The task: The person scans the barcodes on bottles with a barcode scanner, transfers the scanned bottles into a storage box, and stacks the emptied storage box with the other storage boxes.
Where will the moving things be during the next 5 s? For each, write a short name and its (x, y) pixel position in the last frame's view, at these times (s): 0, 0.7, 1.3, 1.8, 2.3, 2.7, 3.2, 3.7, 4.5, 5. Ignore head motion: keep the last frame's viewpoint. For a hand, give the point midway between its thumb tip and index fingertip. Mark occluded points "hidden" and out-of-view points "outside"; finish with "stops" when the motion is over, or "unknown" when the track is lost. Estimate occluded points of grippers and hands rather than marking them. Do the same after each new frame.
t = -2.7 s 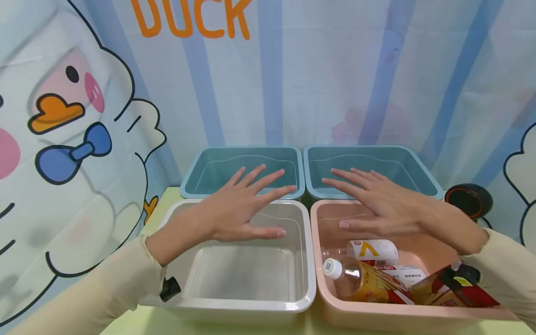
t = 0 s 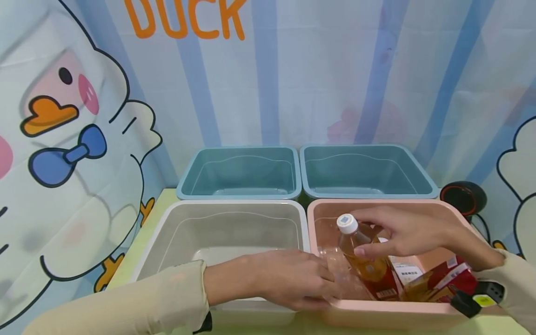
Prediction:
energy drink bottle with red and gold label: (371, 262) (391, 224) (390, 209) (393, 192) (436, 173) (458, 155) (479, 149) (490, 158) (475, 180) (473, 185)
right hand: (342, 237) (353, 203) (364, 180) (375, 165) (409, 142) (443, 127) (465, 121) (476, 129) (460, 148) (457, 154)

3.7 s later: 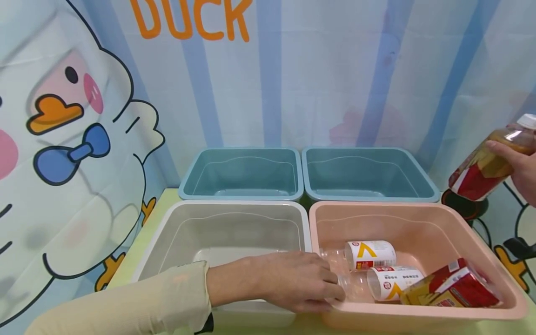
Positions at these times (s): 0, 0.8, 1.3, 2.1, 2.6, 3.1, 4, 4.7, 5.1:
energy drink bottle with red and gold label: (492, 162) (477, 184) (475, 189) (480, 168) (466, 151) (425, 153) (368, 166) (365, 175) (356, 182)
right hand: (479, 133) (462, 152) (459, 158) (464, 135) (445, 122) (400, 133) (336, 165) (328, 178) (327, 176)

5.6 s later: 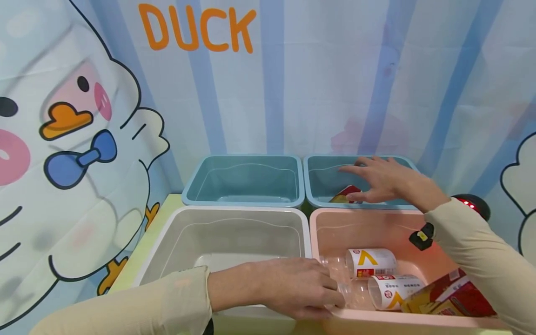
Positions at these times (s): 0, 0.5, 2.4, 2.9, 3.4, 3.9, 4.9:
energy drink bottle with red and gold label: (442, 297) (442, 297) (442, 297) (445, 298) (434, 294) (409, 261) (394, 220)
right hand: (337, 183) (342, 196) (397, 288) (408, 293) (402, 284) (383, 258) (379, 203)

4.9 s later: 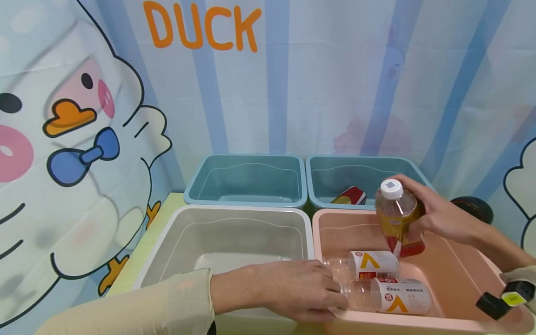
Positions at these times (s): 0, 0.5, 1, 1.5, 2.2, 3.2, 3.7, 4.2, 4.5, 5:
energy drink bottle with red and gold label: (399, 221) (407, 212) (417, 210) (431, 199) (463, 175) (480, 174) (485, 182) (480, 194) (477, 199) (475, 201)
right hand: (382, 204) (395, 184) (393, 181) (404, 171) (446, 146) (463, 147) (467, 157) (462, 166) (457, 170) (455, 173)

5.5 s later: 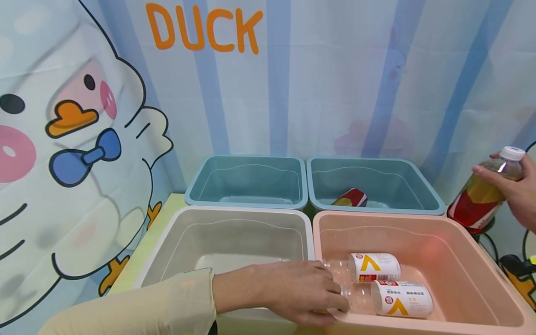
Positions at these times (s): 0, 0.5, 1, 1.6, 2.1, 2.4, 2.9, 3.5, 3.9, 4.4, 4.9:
energy drink bottle with red and gold label: (483, 194) (474, 177) (435, 169) (380, 172) (367, 180) (365, 182) (347, 199) stops
right hand: (465, 160) (447, 149) (399, 155) (345, 172) (331, 182) (331, 183) (331, 181) (334, 195) (336, 223) (338, 268) (343, 288)

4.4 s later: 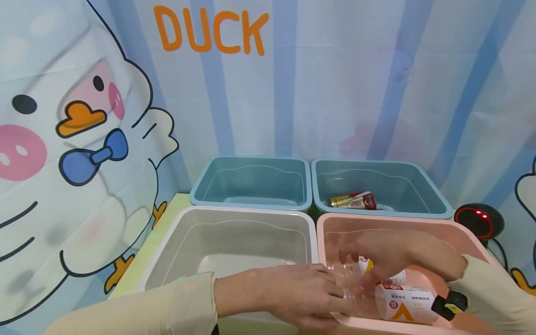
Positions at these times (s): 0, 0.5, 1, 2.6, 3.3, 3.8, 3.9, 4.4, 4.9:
clear water bottle with white and orange label: (393, 303) (393, 303) (393, 303) (397, 314) (398, 304) (395, 281) (396, 276) (395, 246) (405, 224)
right hand: (341, 270) (346, 291) (344, 295) (368, 310) (361, 295) (353, 268) (354, 262) (357, 222) (372, 191)

